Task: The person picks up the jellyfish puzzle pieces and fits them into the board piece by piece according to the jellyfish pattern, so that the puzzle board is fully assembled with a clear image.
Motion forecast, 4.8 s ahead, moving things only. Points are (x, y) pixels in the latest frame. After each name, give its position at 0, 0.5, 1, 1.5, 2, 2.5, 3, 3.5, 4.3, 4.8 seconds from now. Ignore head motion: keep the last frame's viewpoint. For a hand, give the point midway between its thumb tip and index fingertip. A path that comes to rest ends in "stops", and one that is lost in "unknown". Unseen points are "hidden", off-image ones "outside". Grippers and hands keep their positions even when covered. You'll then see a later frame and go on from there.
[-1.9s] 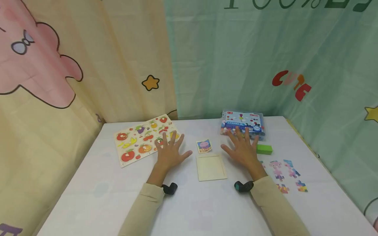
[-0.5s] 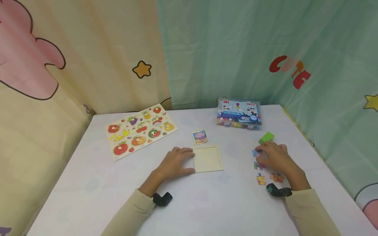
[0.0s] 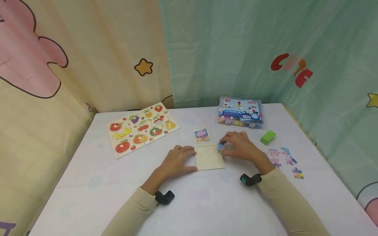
blue corner jigsaw piece with pink tab: (221, 147) (200, 150) stops
pink jellyfish-head jigsaw piece: (273, 153) (273, 153) (273, 153) (273, 153) (273, 153) (273, 153) (273, 153) (273, 153) (262, 147) (217, 146)
right hand: (221, 149) (200, 151) (198, 151) (204, 149) (266, 149) (274, 153) (275, 153) (275, 152) (264, 148) (217, 147)

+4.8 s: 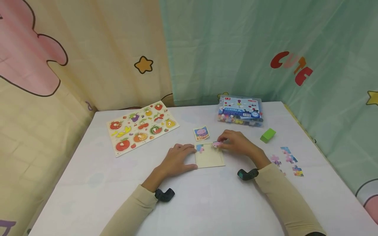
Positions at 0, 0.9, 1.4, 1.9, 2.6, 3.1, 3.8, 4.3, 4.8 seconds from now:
pink jellyfish-head jigsaw piece: (217, 144) (207, 147) stops
blue and pink corner jigsaw piece: (286, 150) (286, 150) (286, 150) (286, 150) (286, 150) (286, 150) (285, 150) (285, 149) (282, 141)
right hand: (218, 145) (207, 148) (206, 148) (206, 148) (207, 147) (262, 146) (288, 149) (288, 149) (283, 142)

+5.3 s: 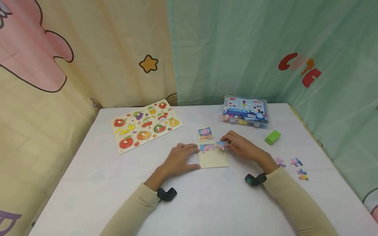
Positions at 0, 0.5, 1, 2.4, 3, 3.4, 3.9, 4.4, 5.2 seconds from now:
green and pink edge jigsaw piece: hidden hidden hidden (264, 164) (264, 163) (261, 160) (219, 152) (205, 153) (204, 154)
right hand: (223, 144) (219, 148) (218, 148) (263, 161) (267, 166) (264, 163) (221, 152) (208, 157) (205, 155)

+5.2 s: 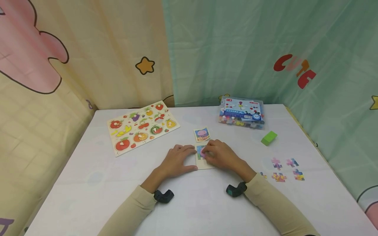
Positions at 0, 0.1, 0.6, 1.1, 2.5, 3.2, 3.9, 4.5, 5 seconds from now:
pink and purple center jigsaw piece: (276, 163) (276, 163) (276, 163) (276, 163) (276, 163) (277, 163) (275, 159) (228, 145) (209, 154)
right hand: (202, 156) (202, 156) (201, 157) (201, 157) (281, 160) (281, 165) (277, 161) (230, 147) (210, 156)

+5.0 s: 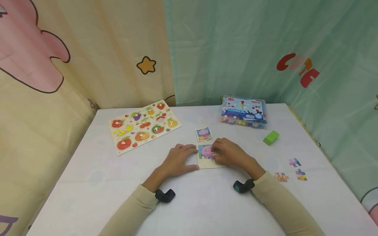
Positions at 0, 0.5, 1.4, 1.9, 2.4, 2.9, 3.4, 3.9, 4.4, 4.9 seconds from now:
pink and dark blue edge jigsaw piece: (295, 163) (295, 163) (295, 163) (295, 163) (295, 163) (295, 163) (295, 164) (277, 156) (230, 151) (218, 154)
right hand: (212, 155) (210, 155) (211, 155) (237, 157) (300, 161) (300, 164) (300, 166) (281, 158) (233, 152) (219, 156)

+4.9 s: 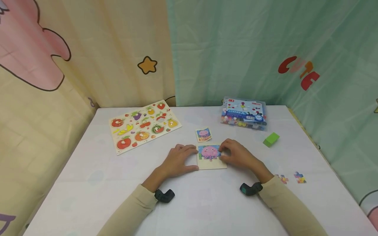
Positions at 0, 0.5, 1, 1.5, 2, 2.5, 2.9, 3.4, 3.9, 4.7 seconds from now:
yellow corner jigsaw piece: (264, 181) (264, 181) (264, 181) (264, 181) (264, 181) (263, 180) (263, 179) (261, 173) (238, 155) (203, 161)
right hand: (219, 156) (219, 156) (219, 157) (220, 156) (256, 175) (262, 180) (266, 181) (264, 176) (240, 158) (205, 163)

